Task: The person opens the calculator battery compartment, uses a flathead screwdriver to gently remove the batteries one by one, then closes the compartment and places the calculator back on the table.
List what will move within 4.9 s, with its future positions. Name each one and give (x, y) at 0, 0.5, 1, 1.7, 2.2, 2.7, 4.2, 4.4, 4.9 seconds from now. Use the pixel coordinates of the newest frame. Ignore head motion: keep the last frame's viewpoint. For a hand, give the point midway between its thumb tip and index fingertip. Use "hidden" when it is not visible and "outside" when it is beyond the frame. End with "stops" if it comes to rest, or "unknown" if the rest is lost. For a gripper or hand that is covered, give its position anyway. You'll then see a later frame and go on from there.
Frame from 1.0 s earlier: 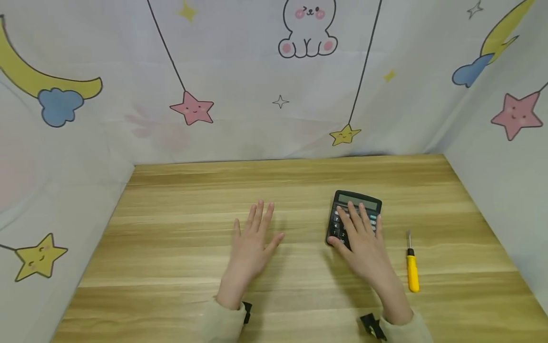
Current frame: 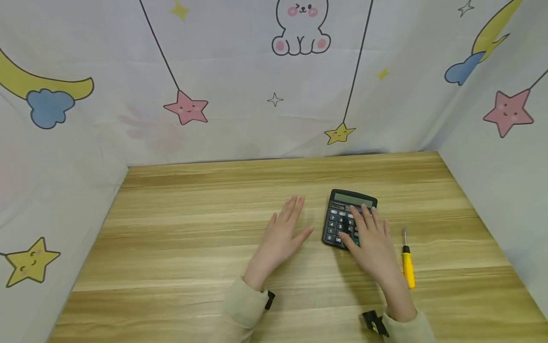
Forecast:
left hand: (302, 210) (316, 208) (322, 210) (324, 210) (324, 210) (324, 212) (326, 207) stops
right hand: (340, 219) (346, 218) (355, 216) (361, 214) (362, 216) (362, 217) (372, 211) (372, 211) (376, 207)

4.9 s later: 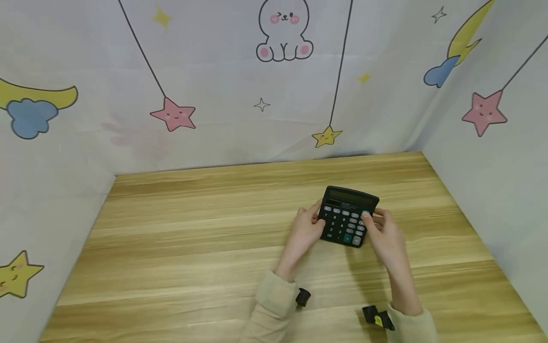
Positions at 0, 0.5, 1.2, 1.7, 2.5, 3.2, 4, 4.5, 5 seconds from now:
left hand: (316, 209) (319, 207) (320, 204) (319, 200) (324, 202) (322, 212) (317, 218) stops
right hand: (364, 208) (371, 205) (372, 204) (370, 207) (363, 208) (351, 217) (348, 222) stops

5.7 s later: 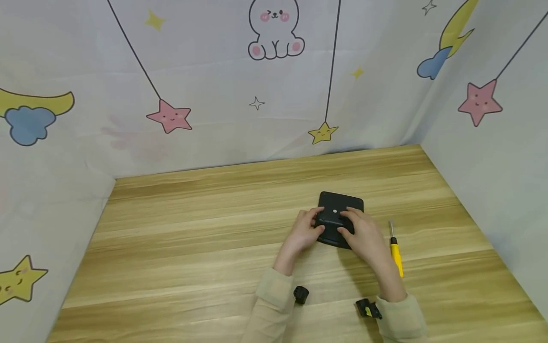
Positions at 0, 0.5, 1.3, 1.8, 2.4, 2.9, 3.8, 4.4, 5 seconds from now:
black battery cover: (338, 222) (338, 222) (338, 222) (337, 221) (337, 219) (337, 218) (334, 257) stops
right hand: (334, 220) (334, 222) (334, 223) (334, 221) (335, 219) (335, 225) (332, 248) stops

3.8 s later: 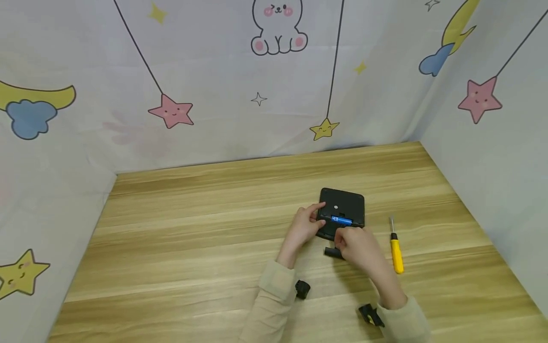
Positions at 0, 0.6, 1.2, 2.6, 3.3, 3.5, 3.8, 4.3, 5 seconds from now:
yellow-handled screwdriver: (396, 247) (396, 247) (396, 247) (396, 247) (396, 247) (395, 246) (395, 245) (385, 236) (382, 229)
right hand: (333, 243) (335, 246) (335, 244) (376, 238) (386, 247) (386, 251) (387, 250) (381, 240) (376, 234)

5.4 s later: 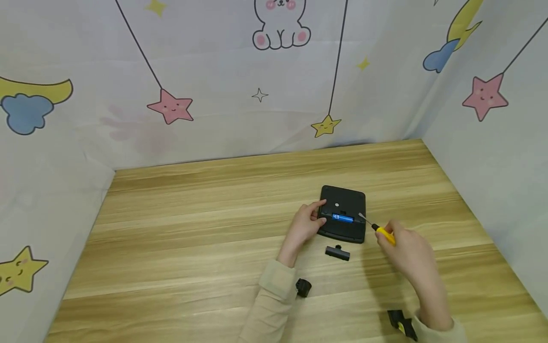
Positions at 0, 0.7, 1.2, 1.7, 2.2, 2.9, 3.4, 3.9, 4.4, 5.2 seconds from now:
yellow-handled screwdriver: (382, 232) (376, 235) (371, 234) (371, 233) (373, 234) (377, 235) (380, 236) (380, 236) (382, 229) (385, 235)

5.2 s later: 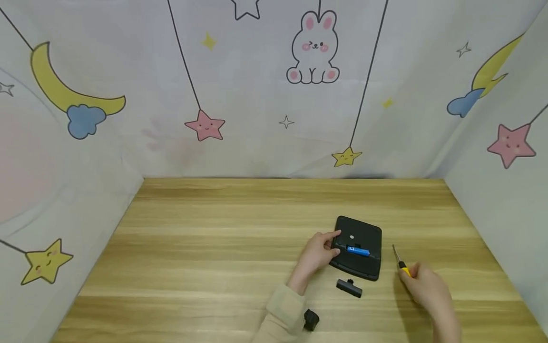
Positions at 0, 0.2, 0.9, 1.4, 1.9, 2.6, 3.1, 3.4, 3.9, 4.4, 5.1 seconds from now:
yellow-handled screwdriver: (404, 270) (402, 274) (403, 274) (399, 251) stops
blue battery: (359, 251) (359, 251) (359, 251) (359, 251) (359, 251) (359, 251) (357, 251) (357, 251) (358, 250) (358, 250) (372, 264)
right hand: (397, 271) (395, 273) (394, 273) (399, 263) (383, 254) (350, 249) (349, 251) (349, 251) (351, 251) (351, 252) (364, 266)

